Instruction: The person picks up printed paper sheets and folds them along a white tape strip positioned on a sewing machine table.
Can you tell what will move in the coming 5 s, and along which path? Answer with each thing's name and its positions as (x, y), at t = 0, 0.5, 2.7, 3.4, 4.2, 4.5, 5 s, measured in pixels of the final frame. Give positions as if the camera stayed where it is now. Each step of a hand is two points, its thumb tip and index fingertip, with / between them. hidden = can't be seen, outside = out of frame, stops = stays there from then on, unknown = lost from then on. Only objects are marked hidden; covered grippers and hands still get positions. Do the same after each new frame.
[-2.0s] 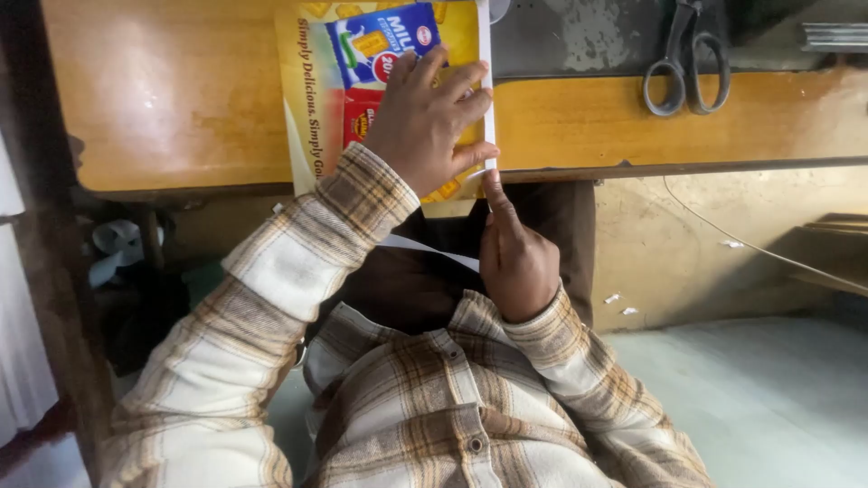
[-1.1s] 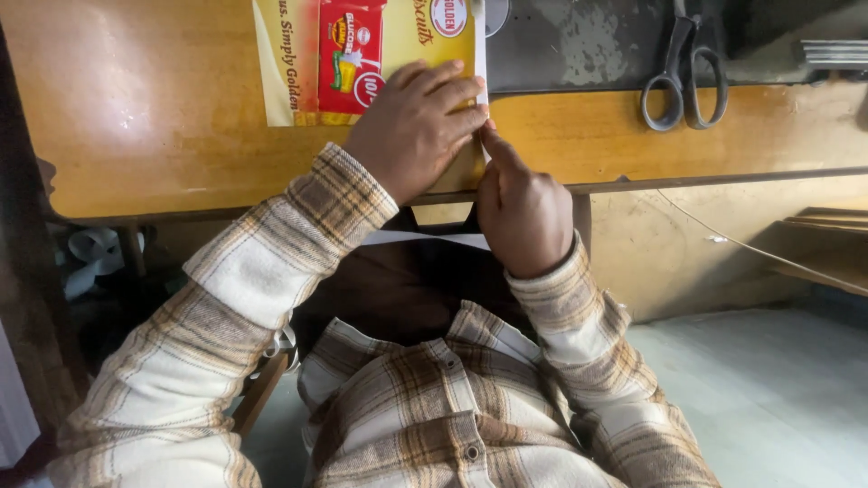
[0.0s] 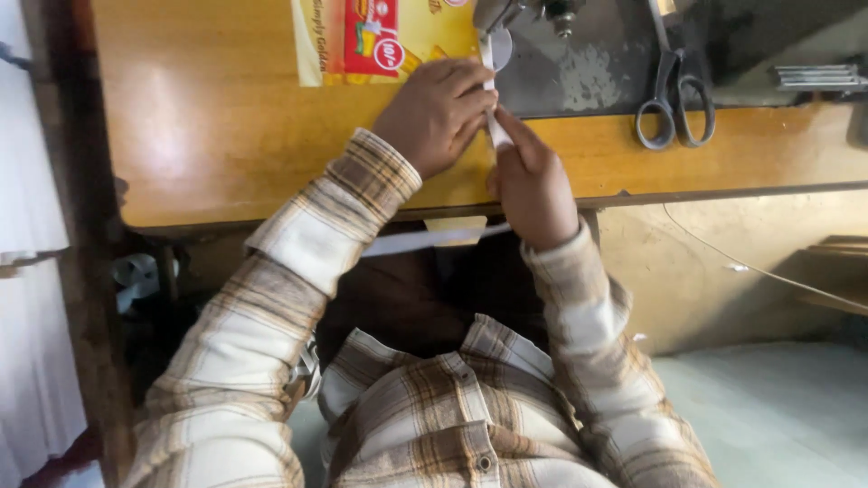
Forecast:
yellow biscuit advert sheet: (387, 38) (388, 18) stops
red soy sauce advert sheet: hidden hidden hidden (391, 152) (403, 198) (406, 205) (407, 189)
white tape strip: (496, 125) (493, 157) (492, 145) (500, 171) (501, 182) (498, 167) (498, 166)
left hand: (488, 111)/(492, 101) (502, 132)/(490, 107) outside (481, 144)/(469, 104) (482, 206)/(460, 160) (487, 205)/(455, 161) (488, 179)/(472, 153)
right hand: (508, 148)/(492, 110) (501, 242)/(501, 202) (492, 244)/(499, 207) (501, 241)/(501, 193) (503, 246)/(502, 203) (511, 240)/(508, 203) (505, 242)/(507, 204)

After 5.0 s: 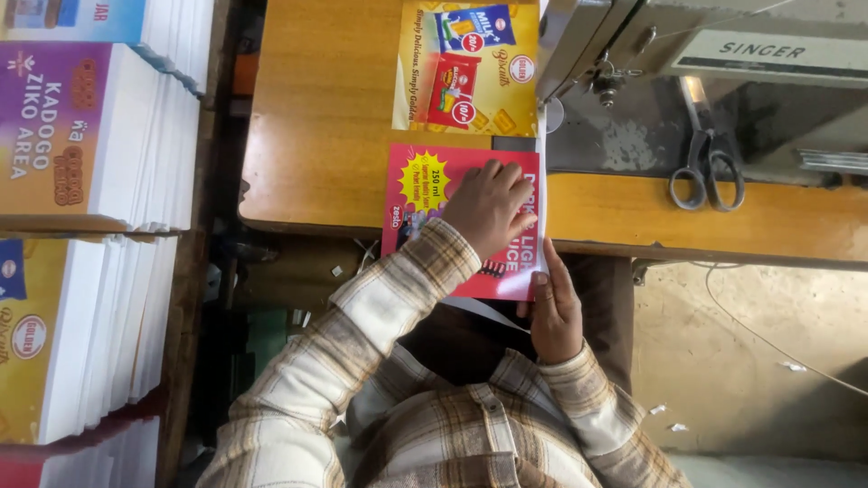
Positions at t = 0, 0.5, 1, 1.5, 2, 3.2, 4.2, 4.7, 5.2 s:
red soy sauce advert sheet: (461, 222) (459, 218) (458, 217) (460, 212) (461, 188) (465, 149) (466, 107) (467, 104) (468, 119)
white tape strip: (542, 210) (542, 211) (541, 205) (542, 198) (542, 179) (542, 187) (542, 143) (542, 144) (544, 214)
left hand: (532, 222)/(521, 199) (537, 214)/(539, 185) (549, 215)/(543, 185) (549, 217)/(541, 181) (546, 190)/(540, 157) (545, 221)/(536, 193) (534, 158)/(535, 155) (541, 160)/(539, 152) (558, 172)/(534, 168)
right hand: (542, 275)/(547, 242) (539, 276)/(546, 243) (536, 272)/(536, 235) (536, 264)/(536, 230) (547, 246)/(547, 215) (548, 263)/(542, 224) (547, 189)/(540, 161) (547, 184)/(540, 165) (548, 263)/(555, 226)

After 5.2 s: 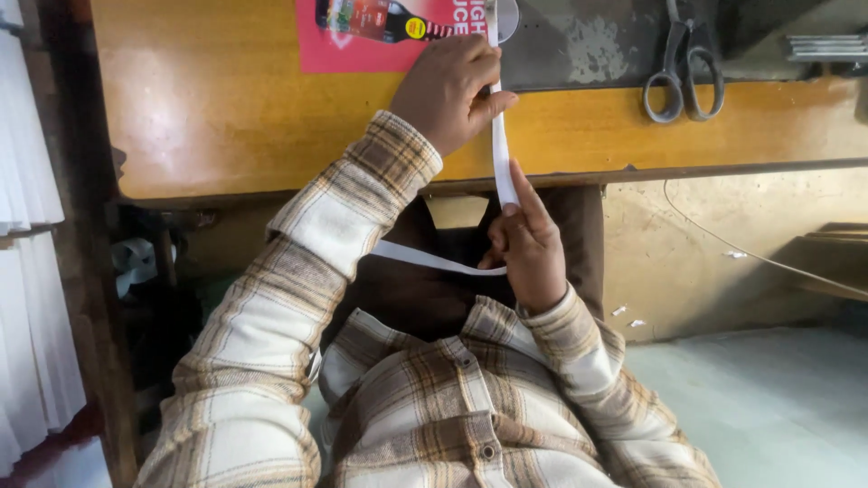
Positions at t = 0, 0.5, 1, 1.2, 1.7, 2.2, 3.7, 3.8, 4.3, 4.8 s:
white tape strip: (500, 149) (497, 149) (497, 140) (497, 133) (496, 111) (498, 118) (494, 110) (494, 97) (491, 71) (493, 74)
left hand: (513, 95)/(484, 93) (508, 113)/(491, 87) (512, 163)/(495, 127) (512, 155)/(496, 116) (508, 129)/(493, 94) (505, 127)/(498, 93) (491, 109)/(492, 99) (482, 114)/(494, 110) (476, 83)/(494, 81) (486, 71)/(493, 63)
right hand: (509, 207)/(514, 162) (512, 227)/(506, 186) (508, 226)/(502, 186) (511, 220)/(503, 178) (507, 195)/(503, 154) (505, 212)/(509, 172) (508, 168)/(499, 132) (506, 162)/(498, 126) (505, 126)/(492, 91) (505, 112)/(492, 79)

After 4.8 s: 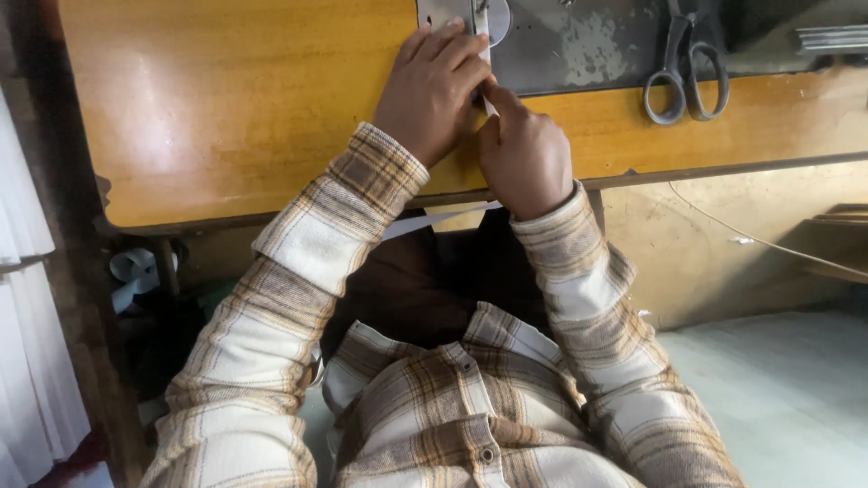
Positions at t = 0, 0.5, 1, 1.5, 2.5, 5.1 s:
white tape strip: (487, 81) (494, 151) (493, 159) (491, 124) (487, 97) (503, 108)
left hand: (480, 79)/(487, 70) (502, 110)/(491, 89) (506, 143)/(494, 94) (508, 181)/(497, 143) (501, 110)/(487, 77) outside
right hand: (501, 122)/(486, 87) (507, 220)/(504, 176) (510, 237)/(500, 202) (503, 236)/(498, 198) (503, 173)/(493, 132) unknown

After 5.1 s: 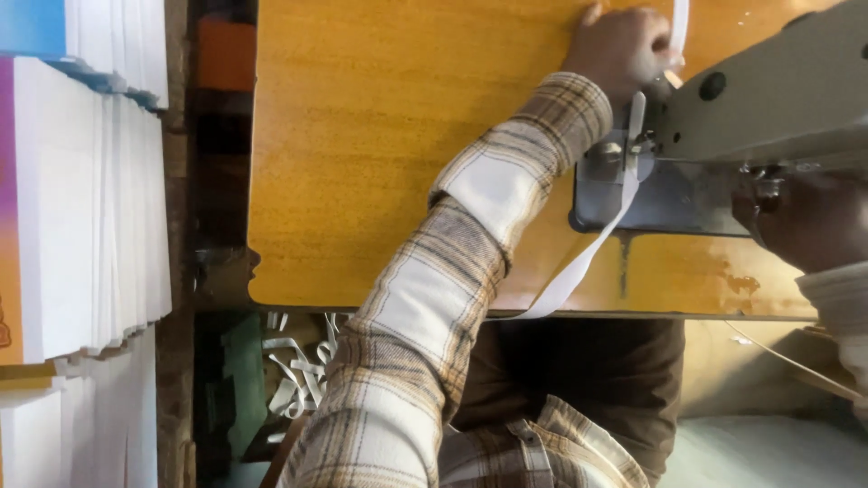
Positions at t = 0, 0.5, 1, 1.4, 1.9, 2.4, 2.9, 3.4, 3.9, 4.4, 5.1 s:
white tape strip: (608, 228) (591, 224) (644, 306) (643, 290) (631, 259) (631, 270) (635, 265) (632, 258) (633, 234) stops
dark-handled scissors: hidden (824, 224) outside stops
left hand: (683, 49)/(656, 59) (640, 136)/(624, 110) (642, 443)/(629, 441) (630, 328)/(625, 322) (631, 263)/(637, 222) (628, 271)/(628, 243) (633, 313)/(631, 274) (632, 272)/(629, 236) (629, 239)/(627, 223) (622, 228)/(627, 222) (408, 27)/outside

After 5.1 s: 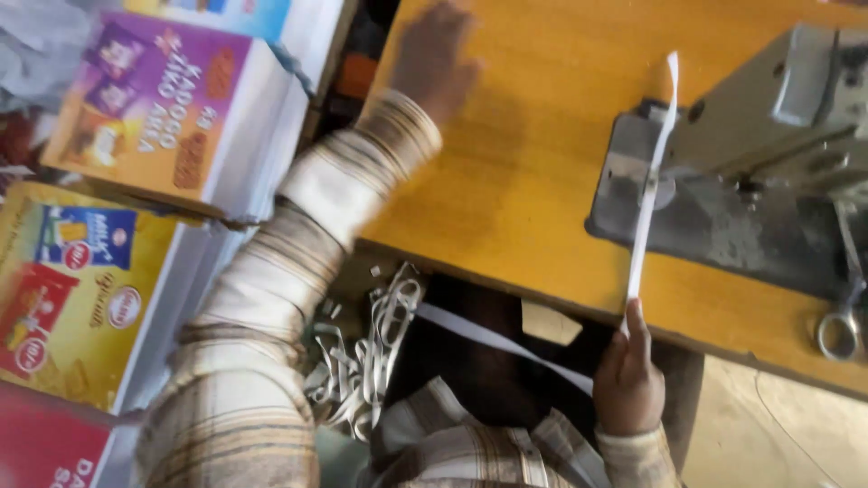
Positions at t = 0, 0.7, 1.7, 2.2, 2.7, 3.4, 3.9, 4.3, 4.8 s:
red and white tomato paste advert sheet: hidden hidden (552, 248) (550, 243) (552, 246) (552, 227) (565, 192) (566, 180) (570, 165)
white tape strip: (639, 251) (642, 252) (638, 272) (630, 286) (632, 288) (630, 278) (637, 252) (640, 233) (644, 218)
left hand: (478, 63)/(475, 25) outside (622, 322)/(619, 310) (607, 313)/(613, 297) (616, 281)/(647, 258) (631, 292)/(636, 251) (614, 290)/(631, 272) (620, 256)/(634, 252) (629, 230)/(636, 230)
right hand: (618, 338)/(633, 305) (626, 334)/(636, 303) (626, 337)/(637, 303) (617, 345)/(636, 311) (613, 360)/(629, 326) (610, 355)/(626, 322) (624, 324)/(630, 289) (635, 286)/(634, 258) (642, 260)/(636, 234)

